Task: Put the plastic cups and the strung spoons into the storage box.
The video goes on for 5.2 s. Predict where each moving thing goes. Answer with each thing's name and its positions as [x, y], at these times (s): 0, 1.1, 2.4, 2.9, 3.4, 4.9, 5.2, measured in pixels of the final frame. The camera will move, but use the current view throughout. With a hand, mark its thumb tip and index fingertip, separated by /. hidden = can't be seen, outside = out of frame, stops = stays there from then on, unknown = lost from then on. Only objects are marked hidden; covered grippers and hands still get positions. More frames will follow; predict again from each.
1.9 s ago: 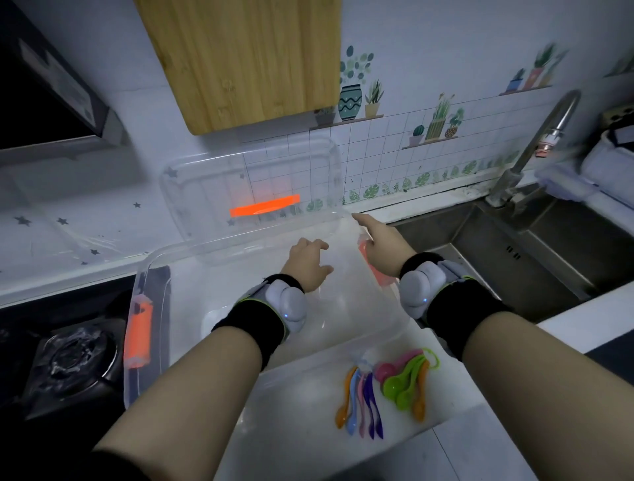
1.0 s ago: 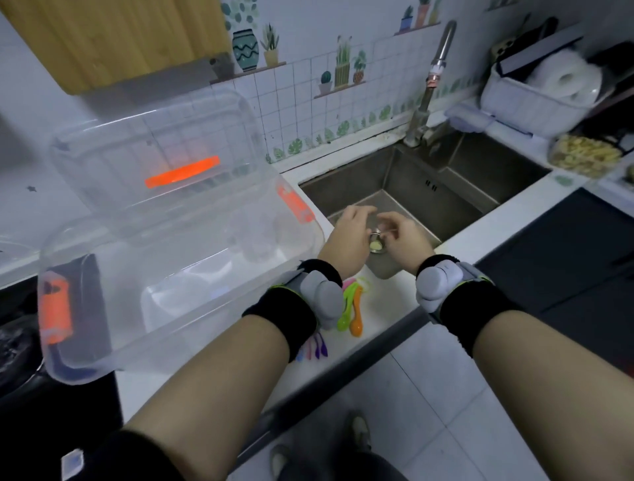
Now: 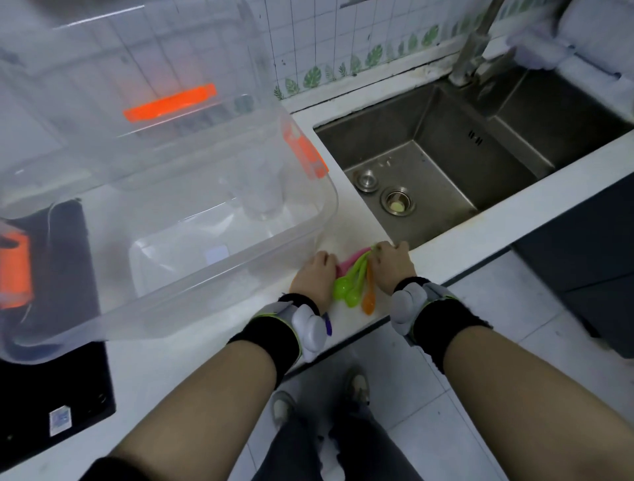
purple, blue and orange spoons on blue ring: [328, 325] [331, 332] [396, 236] [400, 146] [235, 94] [195, 274] [192, 273]
green, pink and orange spoons on green ring: [356, 280] [365, 279] [426, 219] [447, 133] [298, 91] [239, 260] [240, 259]
left hand: [330, 274]/[332, 258] [325, 274]/[330, 266] [392, 206]/[392, 216] [390, 82]/[397, 95] [225, 13]/[237, 30] [180, 233]/[183, 238] [183, 236]/[180, 233]
right hand: [371, 254]/[379, 249] [393, 249]/[397, 252] [446, 178]/[441, 183] [468, 52]/[457, 63] outside/[283, 11] [210, 235]/[211, 233] [210, 231]/[221, 234]

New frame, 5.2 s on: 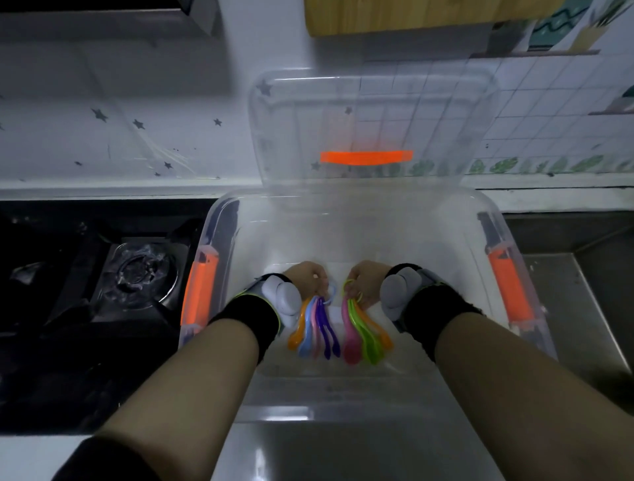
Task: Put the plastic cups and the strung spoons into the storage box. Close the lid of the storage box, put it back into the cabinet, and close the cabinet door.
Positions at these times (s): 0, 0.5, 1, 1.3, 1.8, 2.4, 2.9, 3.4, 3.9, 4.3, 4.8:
clear box lid with orange handle: [371, 144] [371, 144] [371, 144] [371, 144] [371, 144] [371, 144] [371, 143] [392, 143] [497, 13] [507, 15] [387, 195]
purple, blue and orange spoons on blue ring: [316, 328] [317, 308] [322, 323] stops
green, pink and orange spoons on green ring: [363, 331] [350, 309] [362, 315] stops
left hand: [321, 285]/[324, 287] [315, 267]/[317, 273] [313, 260]/[313, 259] [326, 254]/[323, 251] [338, 185]/[339, 188] [341, 102]/[335, 62] [341, 114]/[339, 76] [349, 90]/[371, 68] outside outside [385, 3]/outside
right hand: [348, 293]/[354, 297] [342, 268]/[345, 278] [344, 264]/[350, 257] [347, 254]/[355, 257] [382, 190]/[382, 197] [401, 117]/[402, 67] [403, 111]/[401, 74] [430, 118]/[446, 54] [492, 108]/[484, 60] [512, 87]/[509, 60] [388, 193]/[397, 159]

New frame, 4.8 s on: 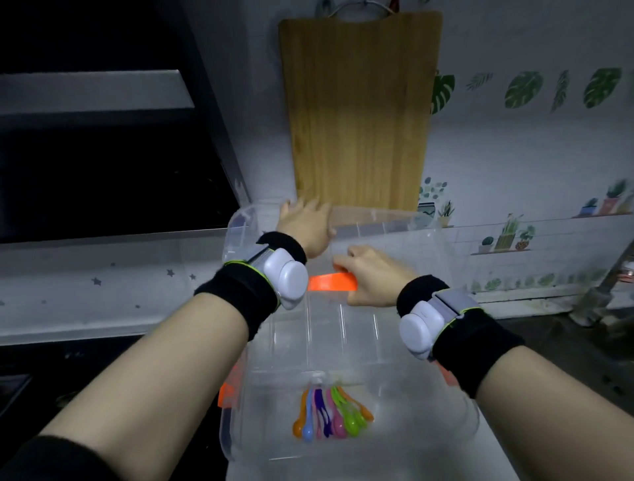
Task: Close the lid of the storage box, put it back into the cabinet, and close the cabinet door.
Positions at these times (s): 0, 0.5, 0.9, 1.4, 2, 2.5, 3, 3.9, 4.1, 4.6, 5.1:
clear plastic storage box with orange latches: [349, 407] [349, 407] [349, 407] [349, 407] [375, 389] [380, 385] [380, 385] [379, 393] [378, 392] [371, 387] [371, 387]
clear box lid with orange handle: [342, 293] [343, 358] [341, 371] [346, 368] [372, 360] [385, 358] [385, 358] [380, 358] [382, 357] [373, 358] [373, 358]
left hand: [330, 226]/[330, 197] [333, 319]/[325, 287] [329, 337]/[323, 303] [330, 334]/[327, 306] [318, 335]/[316, 294] [294, 345]/[271, 364] [293, 343]/[264, 353] [376, 329]/[351, 297] [418, 346]/[388, 304] [425, 360]/[399, 316] [424, 361]/[399, 316]
right hand: [343, 292]/[344, 277] [339, 355]/[327, 344] [327, 370]/[308, 347] [337, 366]/[338, 352] [368, 354]/[361, 336] [293, 373]/[309, 322] [293, 373]/[309, 323] [389, 335]/[387, 312] [434, 340]/[435, 314] [462, 335]/[487, 347] [470, 334]/[483, 340]

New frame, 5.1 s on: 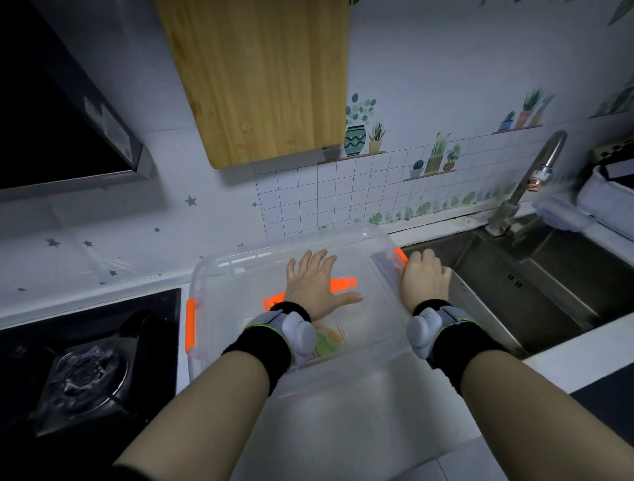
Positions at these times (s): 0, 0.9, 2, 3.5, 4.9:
clear plastic storage box with orange latches: [312, 325] [312, 325] [322, 329] [355, 85] hidden
left hand: [361, 293]/[335, 253] [302, 306]/[274, 270] [213, 355]/[202, 359] unknown
right hand: [403, 260]/[415, 264] [376, 281]/[379, 264] [407, 314]/[435, 323] unknown

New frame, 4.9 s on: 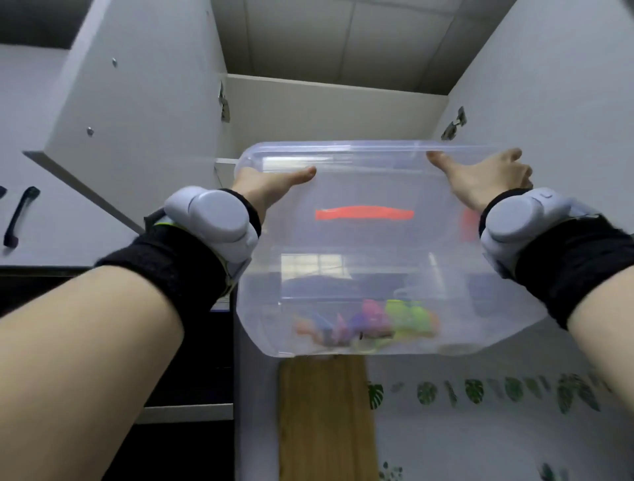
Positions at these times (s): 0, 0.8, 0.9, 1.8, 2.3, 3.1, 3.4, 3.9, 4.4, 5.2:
clear plastic storage box with orange latches: [381, 253] [361, 177] [358, 178] [342, 217] [339, 224] [334, 237] [331, 240] [332, 241] [375, 238] [375, 238]
clear box lid with orange handle: [371, 198] [356, 131] [353, 135] [341, 180] [336, 188] [330, 210] [328, 215] [328, 216] [376, 208] [376, 208]
left hand: [316, 161]/[263, 164] [311, 98]/[264, 103] [311, 106]/[267, 111] [305, 170]/[265, 173] [312, 202]/[292, 171] [313, 258]/[312, 237] [312, 261]/[311, 246] [316, 257]/[303, 249] [279, 253]/[266, 239] [154, 97]/[169, 57]
right hand: [432, 149]/[498, 165] [419, 94]/[471, 111] [413, 101]/[463, 116] [392, 177]/[419, 168] [365, 206]/[373, 188] [350, 250]/[349, 238] [350, 253]/[347, 260] [352, 258]/[362, 275] [326, 253]/[335, 227] [165, 166]/[187, 115]

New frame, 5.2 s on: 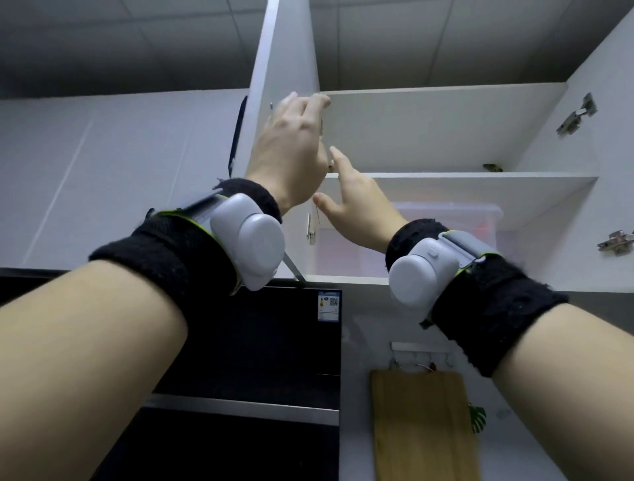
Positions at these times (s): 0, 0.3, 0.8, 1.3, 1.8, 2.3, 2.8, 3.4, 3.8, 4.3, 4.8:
white cabinet door with black handle: [285, 79] [285, 79] [281, 95] [361, 113] [405, 170] [411, 210] [396, 227] [382, 229] [381, 225] [381, 225] hidden
left hand: [312, 131]/[322, 92] [271, 79]/[260, 40] [243, 127]/[245, 167] [339, 133]/[352, 159] [449, 192]/[438, 193] [473, 230]/[462, 228] [467, 245]/[455, 243] [461, 249]/[448, 247] [452, 245]/[446, 233] [579, 219]/[572, 192] outside
right hand: [313, 192]/[328, 142] [251, 179]/[271, 121] [238, 182]/[259, 106] [356, 179]/[358, 145] [461, 220]/[461, 191] [481, 251]/[478, 224] [470, 265]/[467, 242] [463, 270]/[460, 248] [473, 261]/[468, 242] [616, 213]/[616, 192] outside

